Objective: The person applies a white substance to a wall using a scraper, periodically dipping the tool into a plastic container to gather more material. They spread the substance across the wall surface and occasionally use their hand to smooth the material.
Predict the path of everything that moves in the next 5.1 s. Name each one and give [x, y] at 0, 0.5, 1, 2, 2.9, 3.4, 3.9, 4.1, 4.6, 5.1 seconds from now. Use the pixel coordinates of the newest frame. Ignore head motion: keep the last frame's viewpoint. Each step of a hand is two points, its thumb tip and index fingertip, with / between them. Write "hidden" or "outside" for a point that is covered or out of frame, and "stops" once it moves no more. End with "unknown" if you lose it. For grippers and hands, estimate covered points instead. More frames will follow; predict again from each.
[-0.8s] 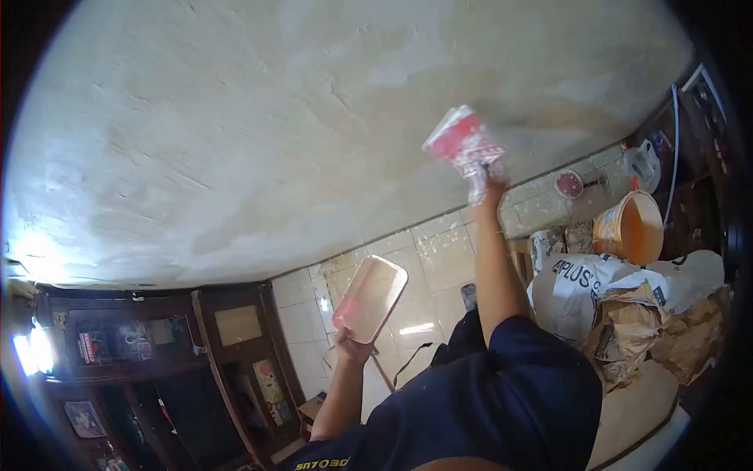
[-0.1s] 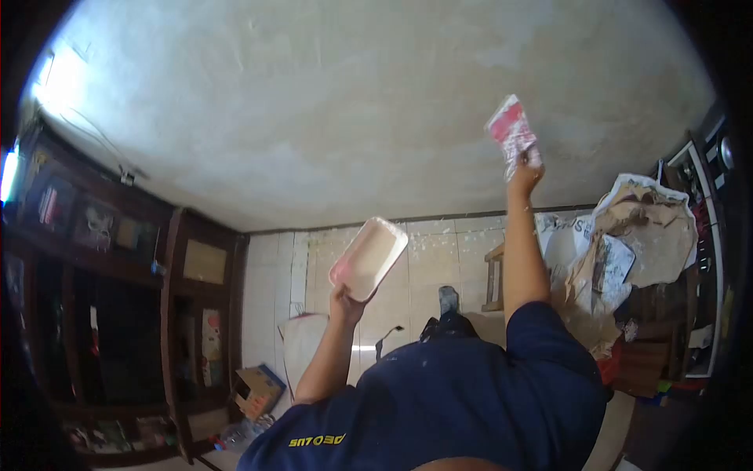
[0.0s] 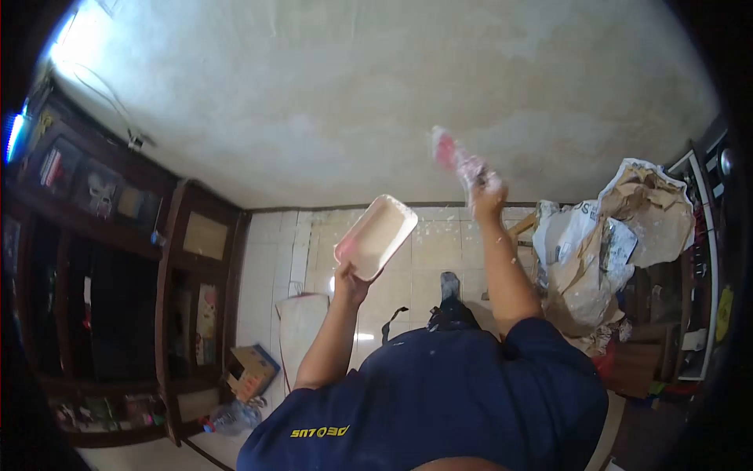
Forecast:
left hand: [346, 258]/[358, 242] [307, 324]/[321, 311] [300, 330]/[303, 316] [297, 305]/[302, 289] [275, 226]/[285, 213] [231, 215]/[246, 204] [220, 213]/[235, 202] [220, 211]/[236, 201] [244, 206]/[261, 195] [279, 201]/[295, 191]
right hand: [473, 174]/[473, 170] [384, 360]/[379, 357] [358, 338]/[358, 328] [402, 296]/[399, 287] [291, 190]/[285, 190] [240, 196]/[241, 195] [224, 201]/[226, 200] [232, 202]/[233, 200] [270, 186]/[272, 186] [305, 172]/[307, 170]

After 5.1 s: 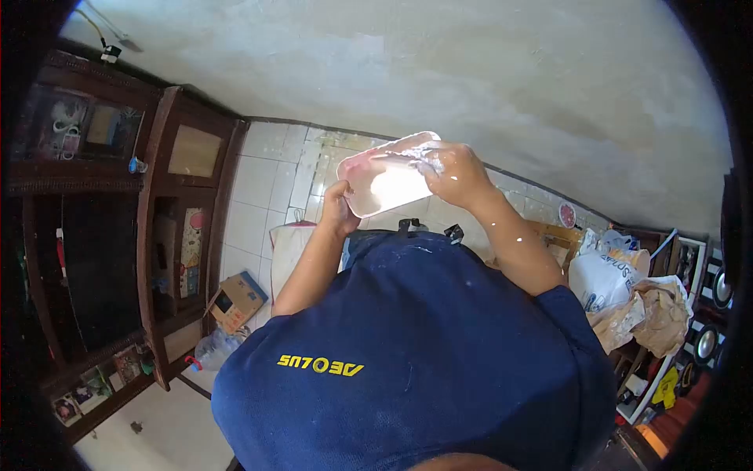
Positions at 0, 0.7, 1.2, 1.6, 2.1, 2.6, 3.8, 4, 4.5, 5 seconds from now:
left hand: [351, 186]/[370, 167] [305, 174]/[326, 151] [262, 146]/[286, 131] [227, 128]/[250, 112] [197, 112]/[213, 96] [192, 92]/[209, 81] [182, 118]/[198, 112] [182, 120]/[197, 114] [183, 123]/[200, 118] [186, 122]/[203, 113]
right hand: [419, 171]/[419, 165] [416, 148]/[412, 127] [359, 132]/[354, 120] [310, 83]/[299, 73] [237, 66]/[235, 59] [236, 58]/[240, 53] [303, 37]/[309, 36] [231, 41]/[238, 36] [296, 49]/[301, 45] [352, 58]/[356, 54]

